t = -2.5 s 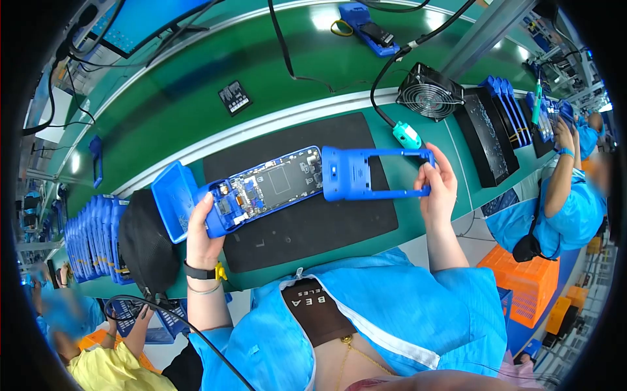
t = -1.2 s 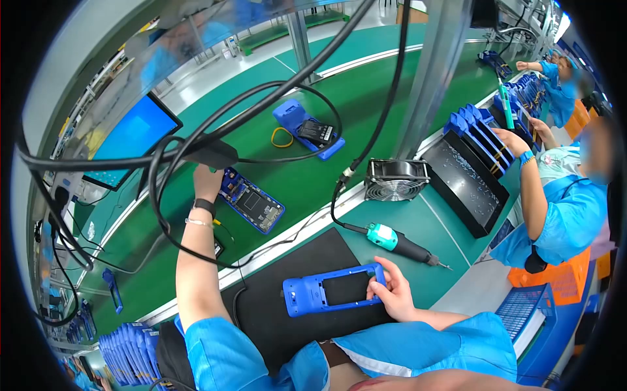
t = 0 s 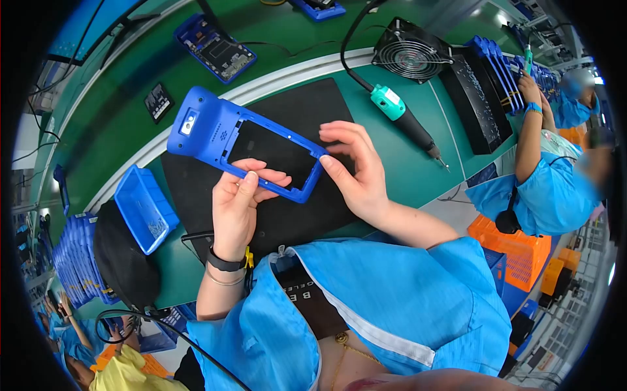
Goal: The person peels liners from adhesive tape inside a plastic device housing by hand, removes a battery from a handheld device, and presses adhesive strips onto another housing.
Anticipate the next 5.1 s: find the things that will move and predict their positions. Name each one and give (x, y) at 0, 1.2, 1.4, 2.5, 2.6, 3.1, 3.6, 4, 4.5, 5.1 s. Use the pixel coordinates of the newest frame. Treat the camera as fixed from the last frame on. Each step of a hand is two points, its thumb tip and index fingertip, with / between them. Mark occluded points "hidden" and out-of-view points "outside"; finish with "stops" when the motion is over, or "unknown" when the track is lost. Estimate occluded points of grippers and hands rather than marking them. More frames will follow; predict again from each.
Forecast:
blue plastic back housing frame: (243, 144) (239, 143) (240, 143) (236, 145) (235, 140) (236, 139) (206, 145) (208, 149) (205, 152) (222, 139)
left hand: (248, 172)/(261, 163) (248, 169)/(263, 169) (247, 171)/(263, 171) (244, 176)/(260, 174) (244, 173)/(259, 174) (245, 176)/(256, 175) (230, 183)/(235, 187) (234, 183)/(234, 194) (237, 184)/(236, 191) (242, 182)/(238, 180)
right hand: (326, 155)/(326, 130) (301, 153)/(290, 144) (301, 154)/(292, 147) (309, 159)/(296, 154) (307, 155)/(292, 151) (304, 154)/(293, 147) (252, 191)/(251, 184) (248, 190)/(249, 189) (252, 190)/(258, 191) (247, 185)/(257, 183)

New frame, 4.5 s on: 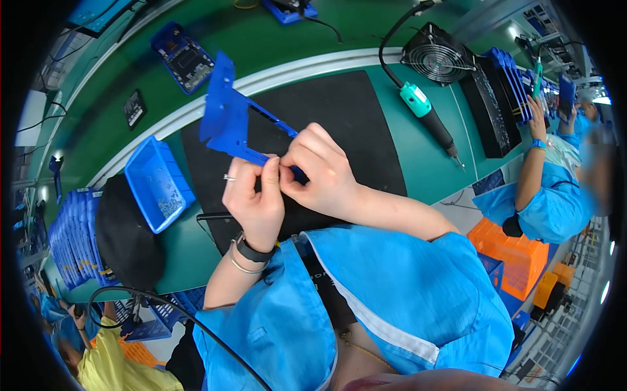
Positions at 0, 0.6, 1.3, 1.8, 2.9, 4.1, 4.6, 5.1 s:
blue plastic back housing frame: (243, 123) (262, 112) (249, 114) (253, 114) (236, 127) (271, 102) (268, 103) (244, 107)
left hand: (273, 160)/(272, 166) (279, 159)/(275, 155) (275, 163)/(278, 162) (284, 165)/(279, 165) (281, 169)/(277, 164) (284, 169)/(285, 161) (285, 167)/(287, 162) (263, 159)/(267, 159)
right hand: (288, 167)/(296, 168) (283, 162)/(295, 160) (292, 163)/(301, 161) (296, 167)/(302, 163) (296, 169)/(304, 167) (295, 162)/(295, 157) (298, 159)/(298, 157) (274, 164)/(276, 156)

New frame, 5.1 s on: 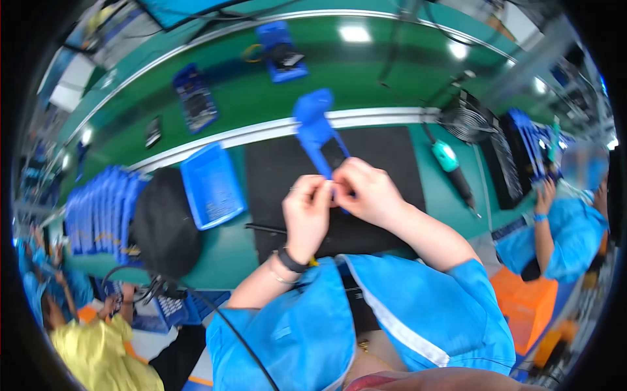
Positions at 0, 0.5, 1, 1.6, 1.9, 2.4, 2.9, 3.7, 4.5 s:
blue plastic back housing frame: (321, 139) (356, 166) (342, 148) (342, 141) (338, 146) (310, 152) (319, 161) (337, 155) (335, 153)
left hand: (328, 184)/(330, 185) (334, 186)/(342, 190) (338, 184)/(341, 173) (331, 183)/(343, 180) (336, 180)/(356, 166) (336, 189)/(351, 172) (342, 189)/(353, 167) (350, 190)/(361, 167) (351, 180)/(360, 166)
right hand: (338, 189)/(342, 183) (356, 193)/(353, 185) (211, 177)/(209, 174) (398, 172)/(382, 159) (383, 187)/(369, 181) (359, 186)/(355, 183) (362, 174)/(366, 169) (372, 174)/(376, 169) (354, 170)/(354, 162)

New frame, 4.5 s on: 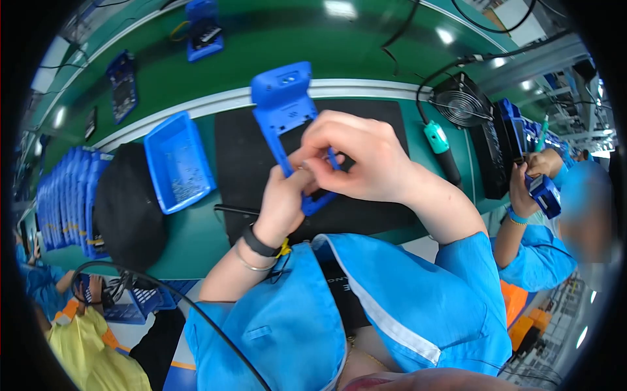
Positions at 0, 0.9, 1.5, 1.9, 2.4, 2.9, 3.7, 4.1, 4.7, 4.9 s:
blue plastic back housing frame: (294, 135) (283, 141) (274, 25) (231, 34) stops
left hand: (314, 166)/(326, 149) (298, 167)/(304, 133) (283, 161)/(279, 132) (290, 164)/(288, 134) (284, 165)/(307, 184) outside outside (143, 295)/(138, 288) (139, 280)/(113, 274) (210, 269)/(206, 252)
right hand: (314, 161)/(313, 155) (328, 170)/(318, 169) (301, 40)/(298, 49) (281, 48)/(291, 41) (340, 145)/(336, 178) (325, 194)/(328, 190) (322, 204)/(319, 199) stops

